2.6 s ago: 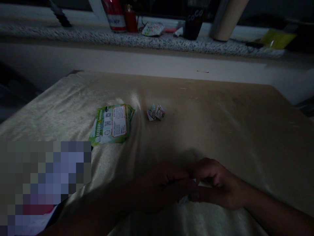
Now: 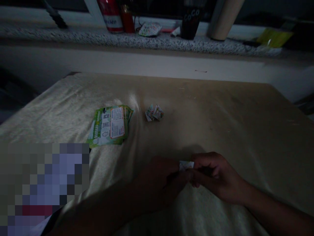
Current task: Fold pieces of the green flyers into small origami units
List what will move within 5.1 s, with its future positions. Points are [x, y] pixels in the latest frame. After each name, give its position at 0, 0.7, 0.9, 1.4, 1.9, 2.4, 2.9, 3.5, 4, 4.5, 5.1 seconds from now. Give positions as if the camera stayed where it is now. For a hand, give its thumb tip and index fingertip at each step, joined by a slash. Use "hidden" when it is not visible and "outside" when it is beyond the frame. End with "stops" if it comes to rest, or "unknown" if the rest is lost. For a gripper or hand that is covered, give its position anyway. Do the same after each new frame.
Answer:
small folded flyer piece: [186, 166] [191, 179] [191, 174] [189, 180] [189, 162] [188, 166] [187, 174] [187, 171] [189, 164] [195, 158] [198, 158]
left hand: [190, 175]/[185, 186] [186, 187]/[185, 194] [190, 179]/[181, 191] [194, 173]/[186, 196] [186, 167]/[187, 169] [182, 165]/[182, 170] [184, 168]/[181, 171] [182, 164]/[179, 168] [179, 161]/[178, 165] [180, 167]/[180, 170] [184, 179]/[184, 181]
right hand: [185, 176]/[196, 186] [186, 194]/[195, 195] [186, 190]/[195, 195] [190, 190]/[194, 202] [189, 173]/[193, 181] [188, 174]/[187, 172] [187, 170]/[188, 176] [188, 165]/[188, 171] [193, 156]/[190, 159] [200, 148]/[196, 148] [206, 145]/[203, 146]

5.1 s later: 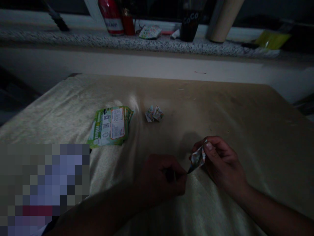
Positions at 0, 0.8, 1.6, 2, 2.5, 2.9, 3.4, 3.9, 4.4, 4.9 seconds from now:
small folded flyer piece: [197, 159] [200, 171] [194, 179] [193, 177] [183, 160] [182, 138] [184, 143] [185, 145] [182, 148] [182, 153]
left hand: [184, 179]/[184, 181] [200, 196]/[192, 185] [193, 180]/[186, 185] [193, 176]/[185, 184] [181, 160]/[180, 165] [182, 137]/[182, 146] [183, 142]/[182, 146] [184, 144]/[183, 148] [182, 149]/[179, 147] [182, 152]/[180, 150]
right hand: [206, 145]/[203, 146] [204, 153]/[202, 154] [192, 162]/[194, 165] [191, 161]/[193, 163] [188, 160]/[187, 165] [184, 139]/[187, 148] [185, 142]/[186, 147] [186, 146]/[185, 151] [184, 147]/[185, 155] [184, 151]/[184, 152]

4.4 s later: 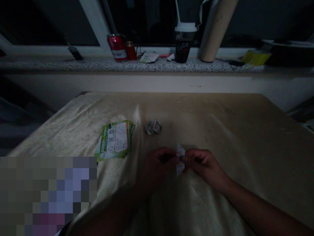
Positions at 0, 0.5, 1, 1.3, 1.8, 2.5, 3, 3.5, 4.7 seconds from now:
small folded flyer piece: [180, 159] [180, 165] [181, 169] [180, 169] [179, 180] [175, 168] [183, 167] [184, 162] [187, 187]
left hand: [180, 160]/[178, 158] [180, 163]/[178, 161] [181, 166]/[178, 164] [182, 166]/[178, 165] [183, 174]/[179, 172] [179, 164]/[172, 161] [178, 164]/[179, 163] [182, 169]/[180, 172] [190, 184]/[182, 191]
right hand: [182, 159]/[183, 166] [181, 163]/[182, 163] [181, 165]/[181, 163] [182, 163]/[182, 162] [182, 171]/[183, 169] [186, 162]/[184, 155] [186, 167]/[182, 168] [184, 171]/[185, 173] [188, 182]/[197, 188]

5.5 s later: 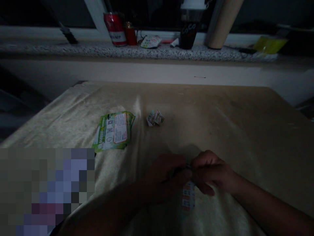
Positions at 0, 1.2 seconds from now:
small folded flyer piece: [188, 190] [185, 184]
left hand: [192, 174]/[180, 183] [189, 159]/[180, 173]
right hand: [192, 180]/[197, 186] [188, 171]/[197, 180]

